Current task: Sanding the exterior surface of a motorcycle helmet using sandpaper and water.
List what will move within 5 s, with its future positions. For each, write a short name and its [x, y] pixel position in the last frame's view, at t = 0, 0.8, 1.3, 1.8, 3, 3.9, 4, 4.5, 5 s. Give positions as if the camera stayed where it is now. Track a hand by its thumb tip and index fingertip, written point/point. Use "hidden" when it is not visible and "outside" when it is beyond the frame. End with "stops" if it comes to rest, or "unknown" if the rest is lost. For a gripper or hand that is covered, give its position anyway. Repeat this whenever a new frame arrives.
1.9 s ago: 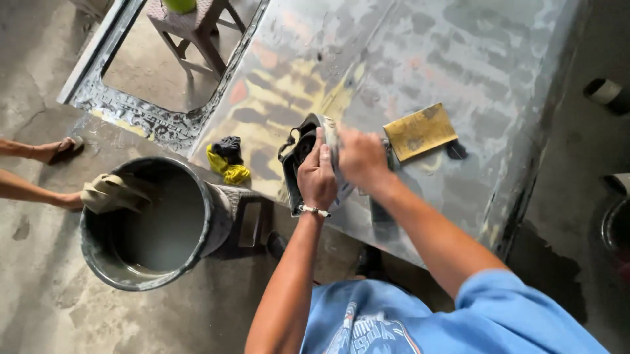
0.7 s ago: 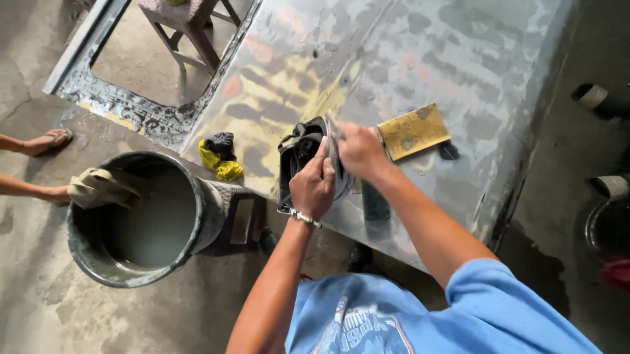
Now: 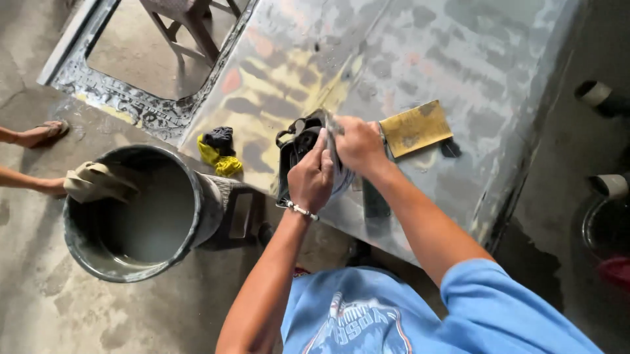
patchy sanded helmet: [315, 157] [318, 168] [300, 165] [333, 169] [326, 179] [321, 191] [322, 190] [318, 154] [304, 157]
folded dark sandpaper piece: [336, 126] [336, 127] [375, 155] [394, 142] [362, 163] [370, 163] [366, 169] [377, 151] [377, 151]
left hand: [323, 156]/[320, 135] [309, 151]/[307, 132] [260, 163]/[269, 149] [292, 184]/[298, 183] [301, 170]/[295, 154] [309, 162]/[308, 183] [315, 169]/[309, 186] [287, 168]/[299, 170] [285, 173]/[294, 178]
right hand: [332, 132]/[330, 125] [337, 135]/[328, 115] [379, 147]/[373, 144] [385, 153]/[378, 142] [346, 172]/[341, 157] [367, 163]/[365, 147] [367, 167]/[355, 150] [309, 192]/[301, 166] [299, 138]/[317, 108]

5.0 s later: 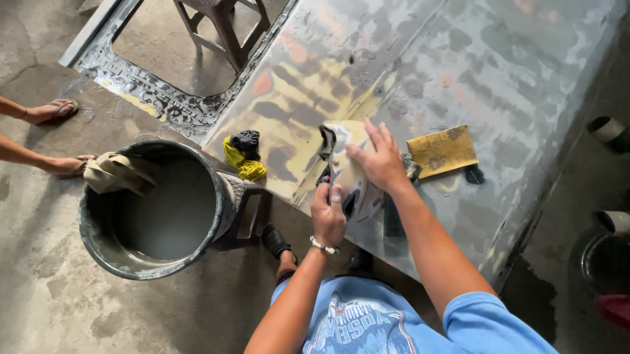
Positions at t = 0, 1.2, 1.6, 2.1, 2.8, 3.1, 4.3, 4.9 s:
patchy sanded helmet: [351, 169] [325, 158] [322, 154] [320, 149] [350, 161] [339, 158] [329, 148] [327, 156]
folded dark sandpaper piece: [409, 169] [409, 169] [409, 169] [409, 169] [395, 140] [360, 121] [343, 111] [336, 121]
left hand: [334, 185]/[340, 190] [299, 160]/[299, 175] [301, 167]/[292, 178] [322, 144]/[305, 130] [341, 124]/[333, 138] [342, 123]/[333, 130] [325, 105]/[323, 120] [325, 107]/[325, 120]
right hand: [349, 150]/[368, 119] [340, 128]/[355, 113] [335, 129]/[352, 118] [350, 145]/[356, 129] [401, 153]/[400, 131] [359, 153]/[356, 131] [340, 150]/[340, 128] [339, 136]/[338, 115]

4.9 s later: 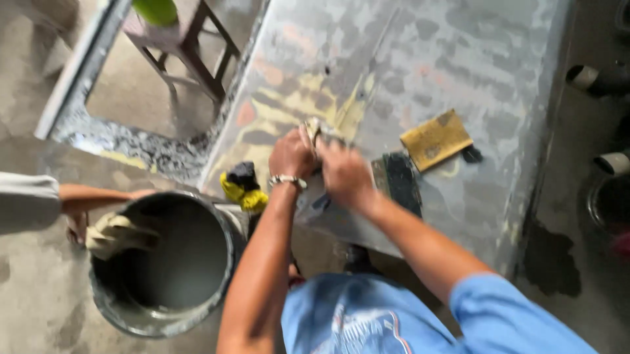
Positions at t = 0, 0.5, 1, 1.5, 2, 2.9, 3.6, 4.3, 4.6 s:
patchy sanded helmet: [317, 172] [319, 179] [322, 177] [315, 179] [324, 182] [312, 186] [311, 180] [322, 182] [316, 181]
folded dark sandpaper piece: [318, 137] [318, 140] [321, 143] [333, 142] [347, 148] [339, 156] [372, 155] [358, 149] [363, 175]
left hand: [304, 126]/[307, 136] [305, 131]/[309, 140] [312, 147]/[319, 153] [325, 163]/[323, 160] [338, 165]/[336, 168] [307, 162]/[305, 155] [332, 149]/[319, 154] [341, 147]/[335, 148] [334, 142]/[329, 145]
right hand: [324, 151]/[319, 130] [330, 147]/[320, 125] [328, 149]/[325, 130] [336, 165]/[334, 144] [344, 177]/[347, 154] [343, 158]/[336, 146] [377, 142]/[380, 141] [354, 158]/[358, 123] [355, 167]/[358, 156]

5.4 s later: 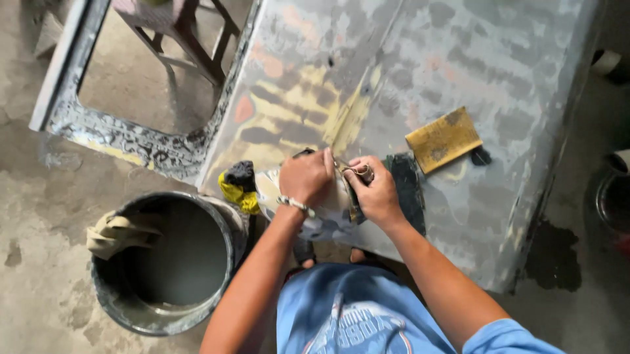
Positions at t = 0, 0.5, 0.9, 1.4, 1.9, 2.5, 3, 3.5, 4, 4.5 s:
patchy sanded helmet: [310, 200] [322, 200] [321, 203] [321, 204] [321, 209] [321, 214] [313, 208] [315, 219] [316, 216] [311, 208]
folded dark sandpaper piece: [354, 189] [361, 184] [358, 188] [355, 189] [354, 195] [350, 194] [344, 188] [351, 202] stops
left hand: [328, 145]/[320, 162] [329, 147]/[324, 160] [328, 152]/[323, 165] [328, 150]/[323, 164] [322, 150]/[317, 147] [322, 156]/[311, 137] [332, 157]/[316, 138] [329, 168]/[322, 144] [313, 152]/[304, 138] [318, 159]/[317, 139]
right hand: [347, 165]/[353, 165] [348, 161]/[357, 159] [347, 166]/[347, 162] [343, 167]/[348, 166] [340, 178]/[348, 173] [333, 180]/[337, 168] [325, 184]/[331, 174] [333, 184]/[336, 183] [334, 182]/[334, 182] [341, 182]/[341, 186]

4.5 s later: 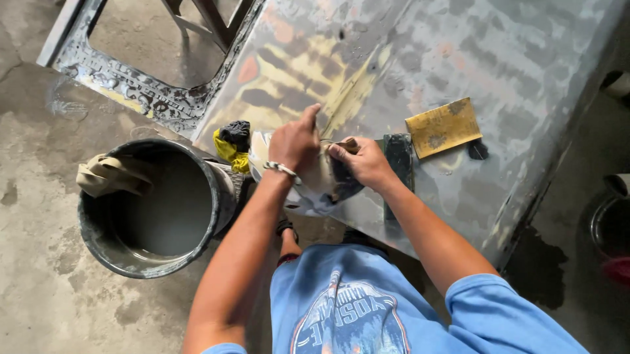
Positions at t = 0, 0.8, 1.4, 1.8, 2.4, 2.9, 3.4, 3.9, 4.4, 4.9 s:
folded dark sandpaper piece: [343, 173] [341, 174] [338, 183] [348, 185] [339, 172] [345, 177] [348, 181] [350, 180] [341, 178] [342, 178]
left hand: [315, 126]/[316, 105] [311, 130]/[312, 121] [305, 128]/[307, 122] [304, 128]/[305, 122] [310, 130]/[308, 128] [305, 132]/[304, 128] [302, 129]/[305, 123] [298, 123]/[302, 118] [295, 121]/[298, 117] [307, 121]/[306, 113]
right hand: [335, 153]/[335, 158] [327, 164]/[331, 165] [327, 162]/[330, 167] [329, 160]/[327, 164] [329, 157]/[331, 163] [330, 157]/[330, 161] [326, 160]/[328, 159] [324, 162]/[330, 162] [329, 150]/[328, 152] [326, 147]/[327, 155]

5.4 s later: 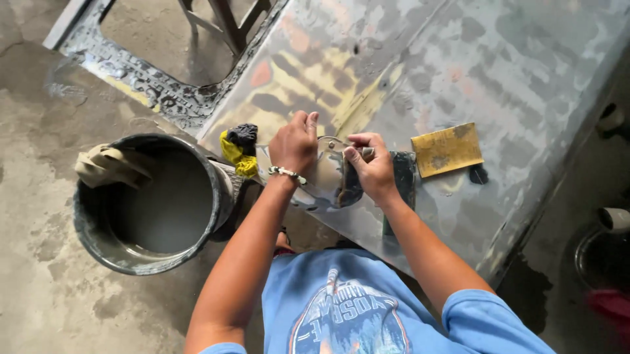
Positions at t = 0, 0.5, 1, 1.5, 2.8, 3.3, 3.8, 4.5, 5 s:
patchy sanded helmet: [311, 174] [313, 177] [315, 176] [308, 178] [297, 183] [298, 184] [295, 180] [290, 177] [297, 178]
folded dark sandpaper piece: [353, 175] [357, 169] [353, 182] [349, 181] [337, 192] [338, 196] [329, 195] [330, 187] [340, 185]
left hand: [310, 115]/[306, 125] [325, 148]/[316, 148] [312, 137]/[315, 141] [314, 138]/[314, 149] [315, 142]/[314, 123] [311, 139]/[314, 127] [314, 146]/[316, 132] [331, 153]/[321, 129] [329, 158]/[329, 127]
right hand: [344, 148]/[349, 140] [361, 141]/[367, 131] [350, 154]/[361, 139] [344, 153]/[344, 147] [331, 157]/[338, 158] [331, 163]/[338, 163] [329, 163]/[341, 166] [331, 161]/[344, 164] [330, 154]/[343, 158]

